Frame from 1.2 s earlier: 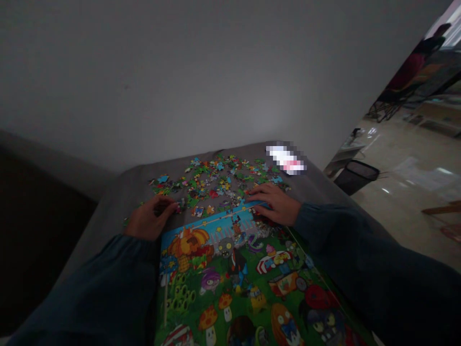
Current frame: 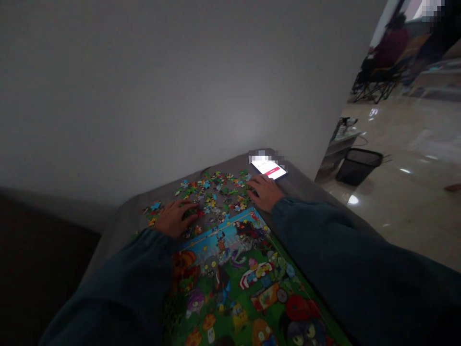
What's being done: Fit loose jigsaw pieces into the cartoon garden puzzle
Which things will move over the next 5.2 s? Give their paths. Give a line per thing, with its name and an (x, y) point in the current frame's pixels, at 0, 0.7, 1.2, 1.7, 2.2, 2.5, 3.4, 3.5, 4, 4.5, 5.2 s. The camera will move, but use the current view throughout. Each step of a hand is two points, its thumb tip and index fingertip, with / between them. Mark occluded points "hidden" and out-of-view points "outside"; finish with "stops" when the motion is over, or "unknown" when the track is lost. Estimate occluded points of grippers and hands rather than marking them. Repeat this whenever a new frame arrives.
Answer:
red and blue jigsaw piece: hidden (177, 209) (169, 231) (171, 232) (172, 233) (173, 232) (170, 232) stops
left hand: (198, 214)/(199, 206) (177, 213)/(174, 211) (168, 231)/(166, 230) (167, 235)/(165, 234) (167, 237)/(165, 234) (167, 236)/(164, 235) (166, 234)/(166, 233) stops
right hand: (248, 191)/(245, 184) (240, 186)/(242, 183) (237, 188)/(240, 185) (238, 189)/(236, 186) (252, 223)/(249, 224) (257, 228)/(252, 224) (231, 188)/(230, 185) (225, 182)/(224, 179) (227, 175)/(228, 170) unknown

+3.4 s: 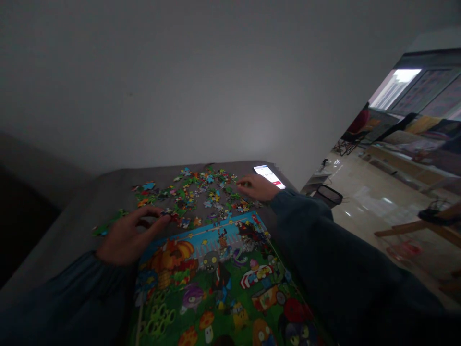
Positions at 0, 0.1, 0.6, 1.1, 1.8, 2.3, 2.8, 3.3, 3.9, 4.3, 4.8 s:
red and blue jigsaw piece: (173, 216) (171, 216) (168, 214) (170, 214) (168, 214) (169, 217) (173, 218) (173, 218) (174, 220) (174, 219) (191, 234)
green and brown jigsaw piece: hidden hidden hidden hidden (231, 187) (186, 317) outside outside outside hidden hidden
left hand: (172, 217)/(165, 217) (170, 216)/(164, 218) (164, 214)/(162, 217) (166, 216)/(161, 217) (166, 216)/(162, 217) (167, 218)/(164, 219) (169, 220)/(166, 219) (169, 220)/(166, 220) (170, 221)/(168, 220) (173, 222)/(169, 222) (191, 233)/(191, 238)
right hand: (238, 188)/(236, 186) (232, 181)/(230, 178) (230, 176)/(231, 171) unknown

